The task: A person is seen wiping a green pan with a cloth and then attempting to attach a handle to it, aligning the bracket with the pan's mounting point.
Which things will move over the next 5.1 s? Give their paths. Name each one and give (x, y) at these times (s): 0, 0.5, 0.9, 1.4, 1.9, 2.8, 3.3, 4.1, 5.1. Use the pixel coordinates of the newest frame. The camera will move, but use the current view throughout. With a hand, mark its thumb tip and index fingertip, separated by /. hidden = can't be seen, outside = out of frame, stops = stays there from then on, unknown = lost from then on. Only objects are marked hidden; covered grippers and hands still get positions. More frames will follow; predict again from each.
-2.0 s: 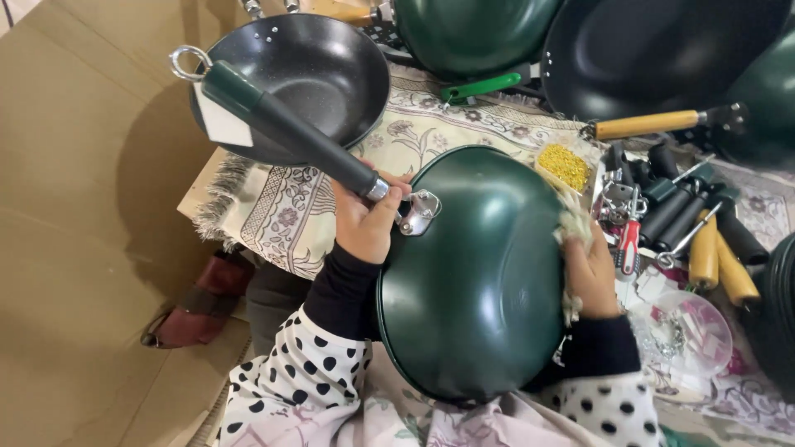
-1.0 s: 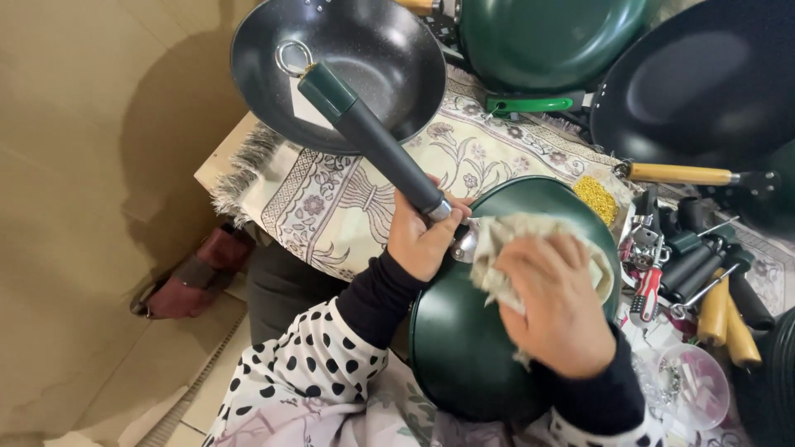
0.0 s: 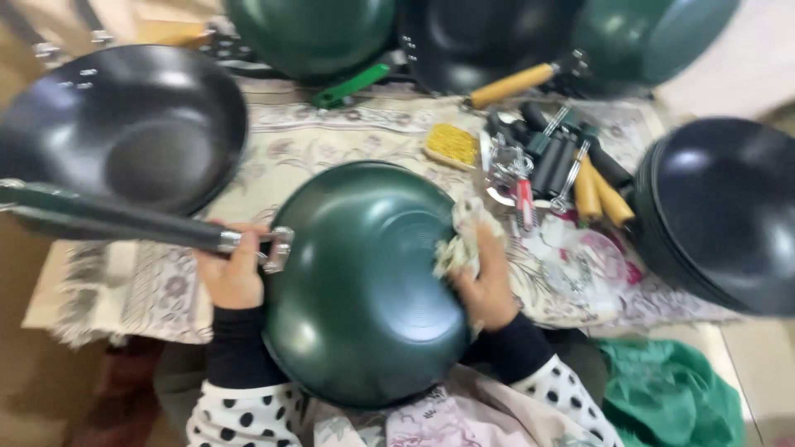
green wok with black handle: (366, 283) (374, 281) (385, 268) (368, 291) (380, 274) (348, 302) (357, 297) (342, 291) (364, 295)
off-white wiping cloth: (465, 242) (405, 243) (395, 338) (397, 195) (469, 298) (75, 261) (112, 252) (69, 260) (285, 273)
left hand: (256, 231)/(224, 224) (245, 238)/(218, 225) (258, 229)/(234, 220) (264, 251)/(233, 240) (263, 228)/(235, 222) (269, 242)/(247, 239) (309, 230)/(308, 253) (277, 259)/(262, 251) (251, 247)/(221, 248)
right hand: (443, 269)/(462, 219) (368, 301)/(363, 238) (366, 393)/(348, 370) (381, 223)/(369, 185) (461, 331)/(474, 281) (96, 293)/(37, 232) (141, 278)/(54, 205) (101, 284)/(9, 225) (283, 312)/(247, 288)

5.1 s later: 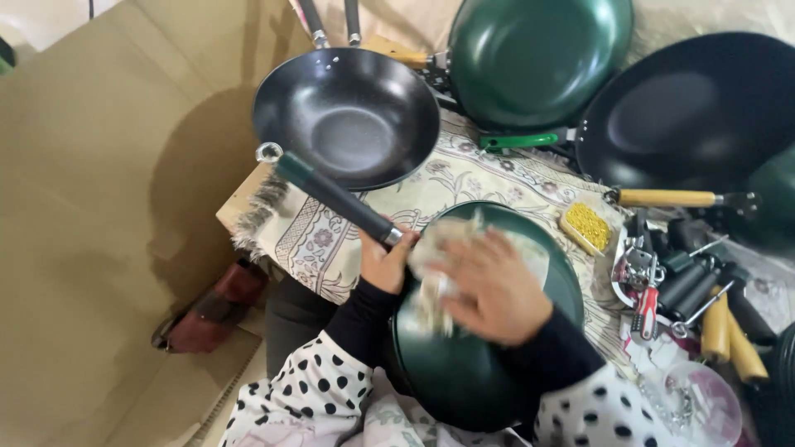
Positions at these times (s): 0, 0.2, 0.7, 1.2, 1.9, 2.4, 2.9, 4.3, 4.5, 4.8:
green wok with black handle: (484, 318) (479, 317) (487, 306) (479, 316) (490, 302) (479, 311) (498, 298) (479, 285) (470, 284) (468, 289)
off-white wiping cloth: (457, 267) (515, 226) (527, 378) (538, 245) (532, 367) (575, 291) (498, 347) (517, 405) (565, 379) (641, 359)
left hand: (410, 235)/(389, 226) (404, 237)/(387, 228) (405, 219)/(388, 210) (406, 234)/(388, 219) (407, 224)/(389, 208) (399, 233)/(381, 220) (403, 228)/(383, 213) (387, 218)/(366, 207) (381, 216)/(361, 207) (379, 219)/(357, 212)
right hand: (441, 296)/(422, 265) (521, 230)/(512, 215) (509, 411)/(506, 387) (514, 257)/(516, 229) (490, 417)/(481, 377) (557, 316)/(571, 273) (459, 388)/(448, 371) (485, 422)/(491, 420) (553, 413)/(543, 390) (557, 393)/(586, 354)

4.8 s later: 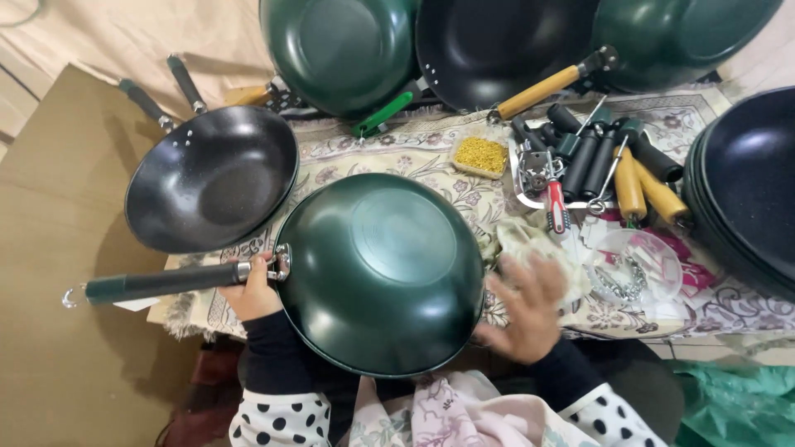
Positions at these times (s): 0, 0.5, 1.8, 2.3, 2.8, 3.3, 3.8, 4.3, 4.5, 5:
green wok with black handle: (379, 273) (378, 280) (404, 194) (268, 200) (190, 179) (195, 172) (204, 179) (197, 181) stops
left hand: (259, 256)/(236, 260) (254, 261)/(221, 256) (332, 261)/(312, 236) (224, 297)/(187, 260) (151, 265)/(106, 237) (149, 236)/(125, 213) (159, 239)/(138, 219) (163, 249)/(132, 243) (268, 287)/(245, 272) (400, 321)/(411, 303)
right hand: (471, 330)/(479, 283) (473, 347)/(473, 307) (504, 201)/(505, 184) (399, 218)/(395, 165) (308, 169)/(298, 121) (288, 162)/(275, 123) (289, 165)/(283, 129) (305, 195)/(308, 174) (334, 255)/(328, 228) (413, 325)/(406, 293)

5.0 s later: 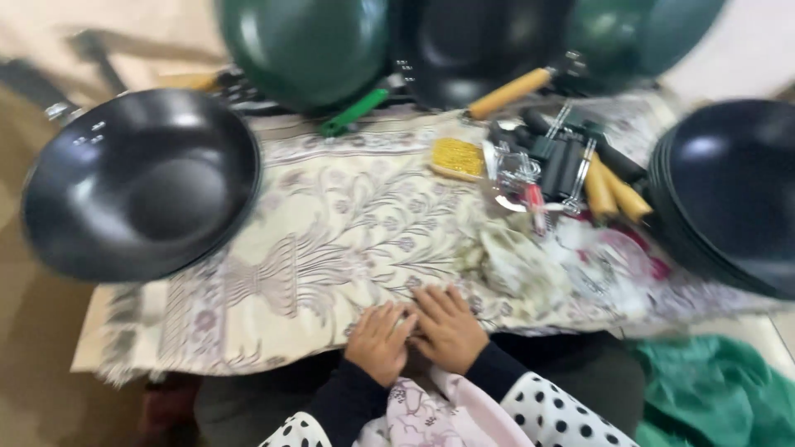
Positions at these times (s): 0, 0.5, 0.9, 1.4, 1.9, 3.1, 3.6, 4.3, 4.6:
green wok without handle: (739, 186) (739, 186) (739, 186) (739, 186) (739, 186) (794, 222) (793, 221) outside (763, 215)
left hand: (402, 336)/(413, 316) (416, 347)/(426, 324) (414, 349)/(427, 328) (413, 351)/(423, 328) (415, 353)/(423, 329) (681, 227)/(657, 173) (667, 225)/(649, 181) (694, 226)/(692, 172) (622, 257)/(598, 194)
right hand: (411, 338)/(404, 305) (417, 345)/(420, 311) (418, 346)/(420, 314) (456, 298)/(459, 268) (494, 296)/(508, 258) outside outside outside outside/(782, 372)

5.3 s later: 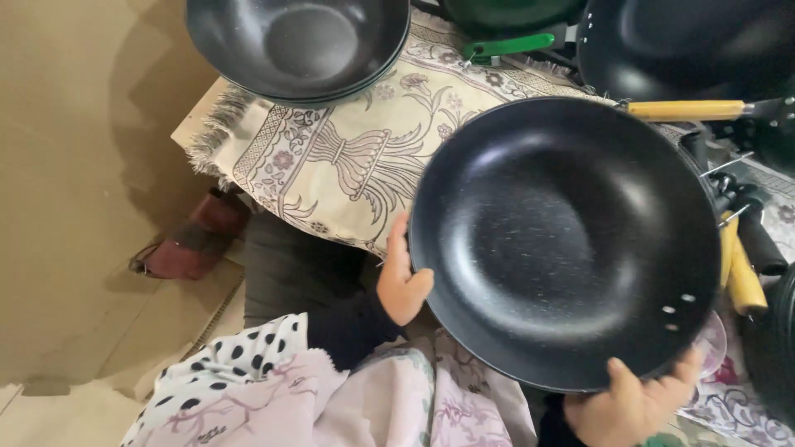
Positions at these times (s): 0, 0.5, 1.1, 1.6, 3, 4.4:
green wok without handle: (564, 243) (468, 220) (468, 191) (469, 194) (481, 223) (454, 207)
left hand: (425, 268)/(408, 210) (372, 256)/(351, 203) (370, 228)/(348, 178) (367, 226)/(346, 179) (381, 130)/(379, 129) (354, 158)/(362, 147)
right hand: (608, 368)/(686, 343) (532, 312)/(578, 278) (539, 280)/(581, 263) (536, 277)/(567, 258) (591, 307)/(619, 321) (526, 265)/(552, 229)

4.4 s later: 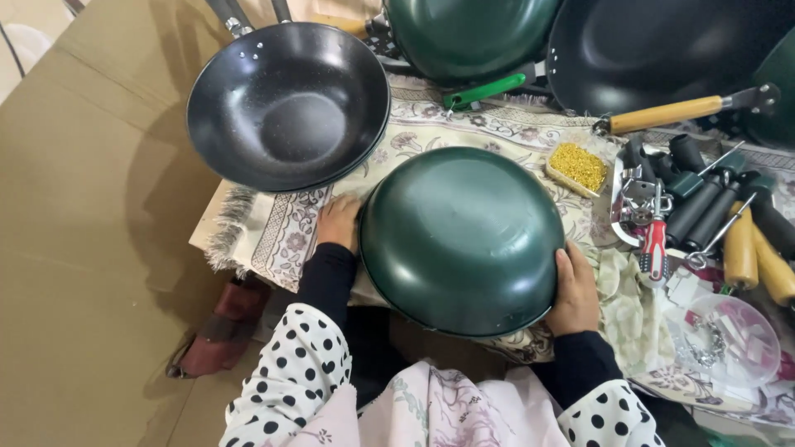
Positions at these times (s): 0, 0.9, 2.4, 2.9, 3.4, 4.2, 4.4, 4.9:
green wok without handle: (461, 241) (460, 226) (458, 218) stops
left hand: (354, 213)/(361, 200) (436, 305)/(406, 248) (426, 291)/(402, 237) (427, 291)/(400, 235) (425, 292)/(400, 237) (597, 359)/(612, 309) (590, 362)/(605, 310) (591, 346)/(603, 297)
right hand: (544, 284)/(561, 245) (559, 275)/(557, 238) (549, 272)/(550, 242) (545, 270)/(547, 242) (545, 273)/(548, 246) (579, 317)/(591, 292) (590, 318)/(604, 292) (584, 316)/(596, 297)

